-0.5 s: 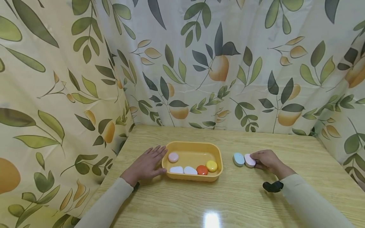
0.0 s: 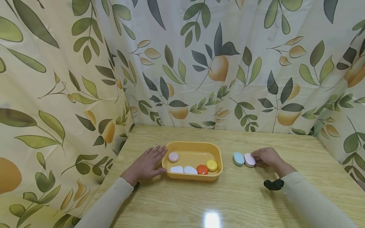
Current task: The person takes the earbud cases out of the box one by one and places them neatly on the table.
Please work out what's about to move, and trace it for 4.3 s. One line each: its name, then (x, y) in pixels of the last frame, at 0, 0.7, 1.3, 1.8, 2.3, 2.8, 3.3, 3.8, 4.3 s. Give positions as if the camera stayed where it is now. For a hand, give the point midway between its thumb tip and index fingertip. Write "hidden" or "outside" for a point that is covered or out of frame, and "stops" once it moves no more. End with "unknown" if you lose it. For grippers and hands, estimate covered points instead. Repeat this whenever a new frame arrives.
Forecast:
right hand: (258, 154) (247, 145) (233, 140) (220, 139) (213, 141) (207, 143) (201, 145) (198, 146) (191, 148)

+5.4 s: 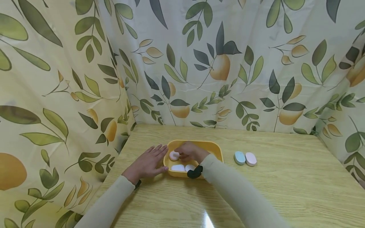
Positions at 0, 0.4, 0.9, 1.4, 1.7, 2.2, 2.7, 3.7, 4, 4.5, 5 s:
pink round earbud case: (174, 156) (173, 156) (172, 156) (173, 156) (175, 154) (177, 153) (182, 152) (190, 150) (194, 149) (201, 148) (207, 148)
right hand: (182, 151) (181, 153) (179, 155) (180, 154) (181, 151) (184, 150) (188, 150) (197, 148) (201, 146) (208, 145) (214, 145)

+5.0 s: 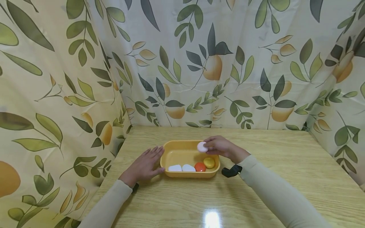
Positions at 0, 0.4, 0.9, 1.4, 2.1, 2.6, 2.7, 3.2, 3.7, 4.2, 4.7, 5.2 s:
pink round earbud case: (202, 147) (206, 146) (212, 146) (219, 146) (236, 148) (244, 150) (246, 150) (249, 151) (254, 153) (258, 154) stops
right hand: (209, 144) (213, 143) (220, 143) (227, 143) (243, 146) (252, 147) (253, 147) (257, 148) (261, 150) (265, 151) stops

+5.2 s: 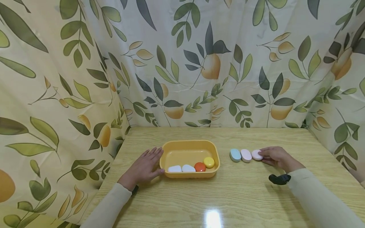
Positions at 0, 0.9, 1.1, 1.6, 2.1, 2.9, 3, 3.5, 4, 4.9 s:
right hand: (264, 152) (265, 153) (265, 153) (265, 153) (265, 154) (262, 149) (260, 148) (252, 145) (240, 141) (215, 138)

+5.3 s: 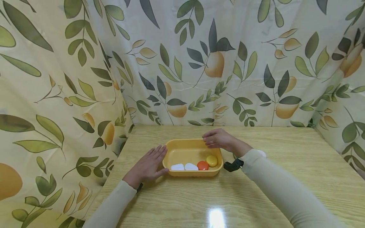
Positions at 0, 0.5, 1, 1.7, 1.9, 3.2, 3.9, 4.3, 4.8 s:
right hand: (210, 139) (201, 145) (194, 152) (188, 156) (187, 156) (180, 164) (180, 165) (181, 163) (186, 158)

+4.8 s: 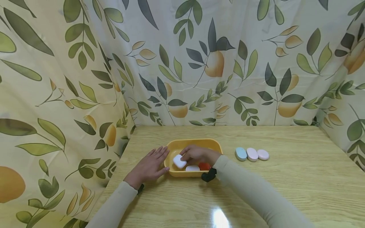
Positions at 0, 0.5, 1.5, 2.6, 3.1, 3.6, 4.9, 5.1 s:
white square earbud case: (180, 161) (187, 158) (196, 153) (215, 147) (224, 147) (232, 146) (251, 146) (255, 146)
right hand: (187, 158) (194, 155) (203, 150) (222, 144) (232, 144) (239, 143) (260, 143) (263, 143)

